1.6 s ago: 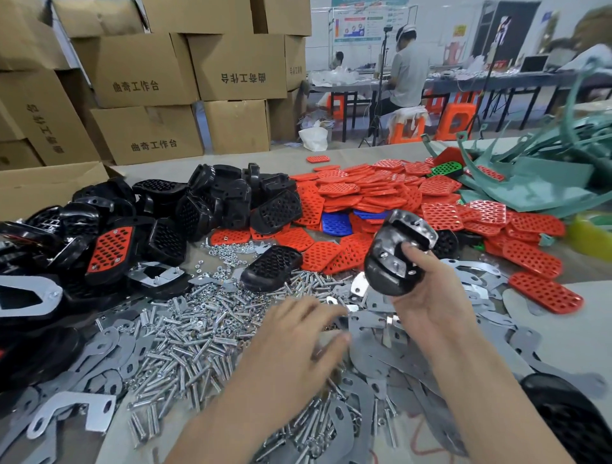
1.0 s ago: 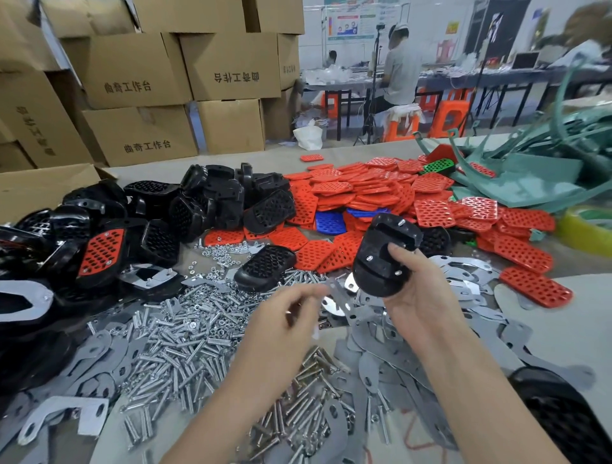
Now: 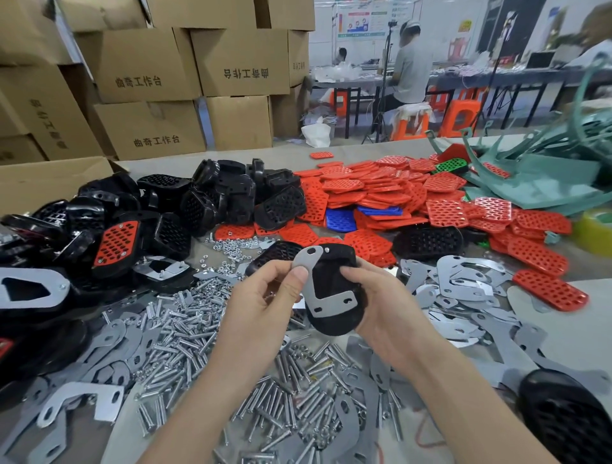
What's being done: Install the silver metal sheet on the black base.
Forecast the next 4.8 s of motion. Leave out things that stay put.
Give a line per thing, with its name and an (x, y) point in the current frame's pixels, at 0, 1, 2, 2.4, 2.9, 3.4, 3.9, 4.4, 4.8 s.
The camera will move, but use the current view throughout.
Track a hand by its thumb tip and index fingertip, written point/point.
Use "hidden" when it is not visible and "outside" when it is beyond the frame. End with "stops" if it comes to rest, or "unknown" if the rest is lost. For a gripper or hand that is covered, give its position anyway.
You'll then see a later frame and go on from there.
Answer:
black plastic base: (335, 290) (326, 298) (326, 295) (329, 297) (329, 300) (327, 301) (327, 300) (328, 297) (313, 300)
L-shaped silver metal sheet: (316, 293) (310, 300) (313, 299) (315, 301) (315, 304) (314, 307) (311, 305) (316, 299) (301, 301)
left hand: (305, 268)/(316, 279) (302, 270)/(306, 274) (307, 271)/(307, 263) (310, 274)/(314, 255) (314, 278)/(317, 262) (309, 279)/(310, 268) (308, 276)/(304, 254) (312, 277)/(309, 250) (301, 273)/(295, 255)
right hand: (338, 273)/(317, 260) (327, 277)/(305, 269) (320, 269)/(307, 260) (322, 263)/(311, 261) (322, 266)/(311, 271) (321, 270)/(307, 273) (322, 261)/(307, 277) (333, 257)/(315, 263) (320, 265)/(296, 264)

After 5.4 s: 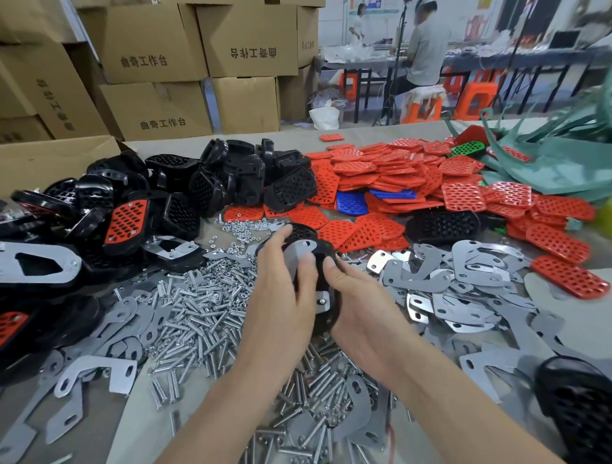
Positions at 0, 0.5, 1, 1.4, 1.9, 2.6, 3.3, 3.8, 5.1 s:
black plastic base: (313, 286) (336, 276) (341, 277) (346, 271) (349, 272) (361, 260) (349, 261) (351, 257) (341, 263)
L-shaped silver metal sheet: (301, 284) (325, 274) (329, 276) (332, 269) (334, 269) (344, 258) (332, 262) (333, 257) (330, 250)
left hand: (308, 250)/(296, 224) (314, 254)/(318, 241) (327, 262)/(325, 238) (360, 293)/(341, 229) (348, 286)/(329, 229) (352, 273)/(333, 245) (336, 279)/(335, 265) (338, 278)/(339, 259) (317, 267)/(316, 250)
right hand: (318, 259)/(294, 252) (339, 246)/(314, 246) (330, 251)/(317, 250) (335, 248)/(325, 240) (340, 245)/(326, 244) (357, 235)/(342, 229) (348, 239)/(331, 232) (356, 236)/(342, 228) (340, 248)/(339, 242)

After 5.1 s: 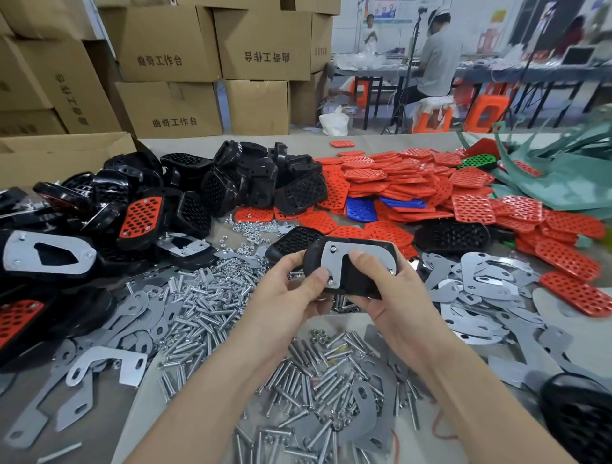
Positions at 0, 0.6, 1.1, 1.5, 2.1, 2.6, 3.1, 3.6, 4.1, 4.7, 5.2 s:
black plastic base: (351, 268) (368, 257) (384, 245) (372, 250) (353, 257) (348, 259) (342, 261) (345, 260) (349, 258) (352, 259) (342, 252)
L-shaped silver metal sheet: (340, 255) (363, 238) (377, 227) (367, 231) (344, 237) (340, 240) (333, 242) (335, 240) (340, 239) (344, 239) (333, 235)
L-shaped silver metal sheet: hidden (313, 289) (316, 283) (320, 260) (356, 276) (350, 275) (347, 277) (348, 276) (351, 273) (355, 271) (343, 264)
left hand: (327, 271)/(326, 254) (292, 250)/(291, 234) (313, 276)/(311, 260) (299, 253)/(301, 254) (337, 272)/(342, 275) (334, 270)/(343, 276) (328, 270)/(339, 284) (334, 267)/(322, 266) (342, 268)/(334, 271) (328, 260)/(342, 278) (315, 252)/(334, 269)
right hand: (351, 253)/(349, 247) (373, 241)/(358, 234) (390, 245)/(380, 235) (392, 242)/(368, 232) (376, 250)/(350, 241) (371, 246)/(339, 243) (362, 247)/(336, 252) (371, 245)/(347, 236) (349, 262)/(345, 242) (351, 259)/(351, 237) (354, 253)/(342, 237)

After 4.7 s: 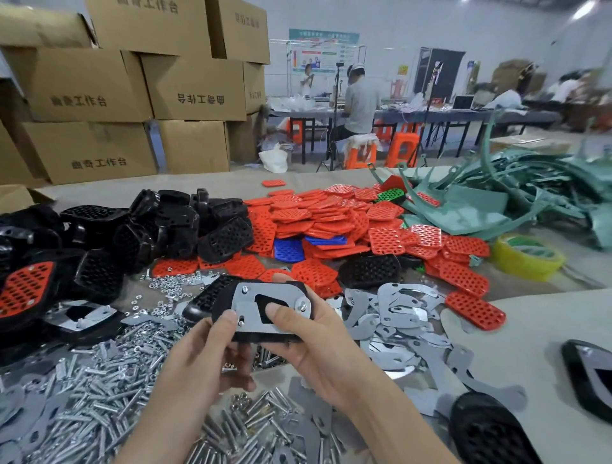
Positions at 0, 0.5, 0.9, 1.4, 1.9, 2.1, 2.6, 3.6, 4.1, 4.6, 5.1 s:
black plastic base: (265, 311) (256, 304) (259, 305) (255, 307) (283, 289) (310, 278) (293, 291) (284, 297) (271, 310) (272, 309) (255, 322)
L-shaped silver metal sheet: (255, 292) (245, 287) (248, 288) (243, 291) (272, 276) (300, 264) (281, 276) (273, 283) (256, 300) (257, 298) (240, 309)
L-shaped silver metal sheet: (265, 326) (256, 319) (262, 317) (258, 318) (288, 298) (313, 286) (295, 298) (288, 304) (276, 320) (277, 319) (262, 332)
left hand: (234, 319)/(256, 332) (227, 309)/(250, 322) (234, 316)/(254, 321) (232, 317)/(253, 326) (245, 328)/(252, 347) (232, 330)/(233, 337) (182, 335)/(184, 319) (208, 333)/(216, 316) (199, 324)/(208, 321) (194, 324)/(204, 311) (215, 317)/(217, 310)
right hand: (264, 311)/(267, 286) (264, 307)/(258, 287) (276, 295)/(259, 288) (272, 296)/(258, 292) (290, 287)/(285, 272) (314, 277)/(312, 263) (298, 287)/(293, 275) (289, 293)/(285, 279) (276, 304)/(269, 290) (276, 304)/(271, 290) (257, 317)/(252, 297)

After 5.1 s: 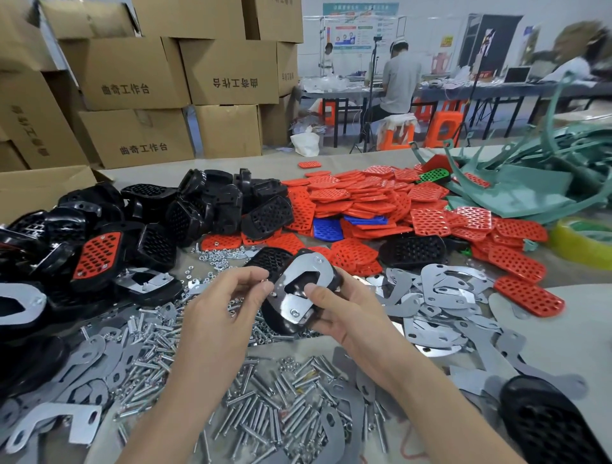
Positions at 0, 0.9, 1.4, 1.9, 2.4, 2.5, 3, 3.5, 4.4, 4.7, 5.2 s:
black plastic base: (301, 293) (277, 308) (278, 309) (279, 310) (277, 310) (278, 310) (278, 310) (276, 309) stops
L-shaped silver metal sheet: (288, 280) (266, 289) (265, 288) (266, 290) (265, 290) (265, 289) (265, 290) (263, 291) (262, 290) (262, 292) (259, 286)
L-shaped silver metal sheet: (308, 302) (287, 304) (290, 303) (292, 300) (291, 301) (291, 302) (291, 302) (289, 302) stops
small silver nut: (267, 281) (279, 280) (282, 281) (285, 280) (284, 282) (283, 282) (284, 281) (283, 281) (281, 279) stops
left hand: (267, 285)/(268, 279) (281, 285)/(276, 283) (282, 280)/(287, 278) (284, 280)/(285, 277) (286, 280)/(286, 280) (285, 285)/(283, 285) (284, 286)/(283, 282) (285, 285)/(274, 289) (283, 283)/(286, 280) (282, 283)/(281, 278) (268, 284)/(279, 250)
right hand: (305, 288)/(298, 270) (275, 315)/(272, 295) stops

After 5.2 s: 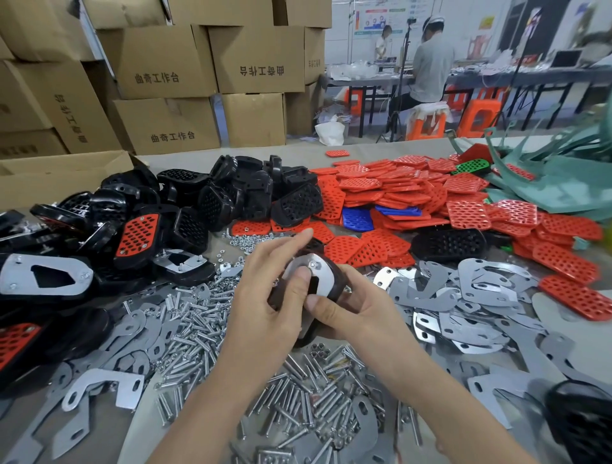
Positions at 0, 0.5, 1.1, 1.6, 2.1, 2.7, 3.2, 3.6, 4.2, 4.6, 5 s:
black plastic base: (307, 295) (308, 297) (311, 303) (310, 304) (313, 307) (313, 308) stops
L-shaped silver metal sheet: (295, 271) (295, 269) (299, 278) (295, 280) (298, 284) (297, 282) (298, 287) (300, 283) (297, 290) stops
L-shaped silver metal sheet: (320, 290) (319, 292) (319, 306) (321, 306) (321, 310) (322, 311) (322, 311) (324, 311) (321, 315) stops
left hand: (303, 269)/(316, 236) (301, 276)/(320, 246) (314, 271)/(332, 256) (314, 267)/(321, 256) (316, 268)/(331, 264) (311, 267)/(324, 261) (315, 268)/(335, 266) (318, 270)/(330, 264) (316, 268)/(334, 279) (315, 269)/(333, 284) (316, 269)/(331, 276)
right hand: (307, 298)/(305, 277) (311, 291)/(302, 271) (310, 290)/(302, 281) (315, 291)/(304, 281) (314, 292)/(304, 288) (316, 294)/(306, 289) (315, 291)/(305, 291) (315, 292)/(305, 291) stops

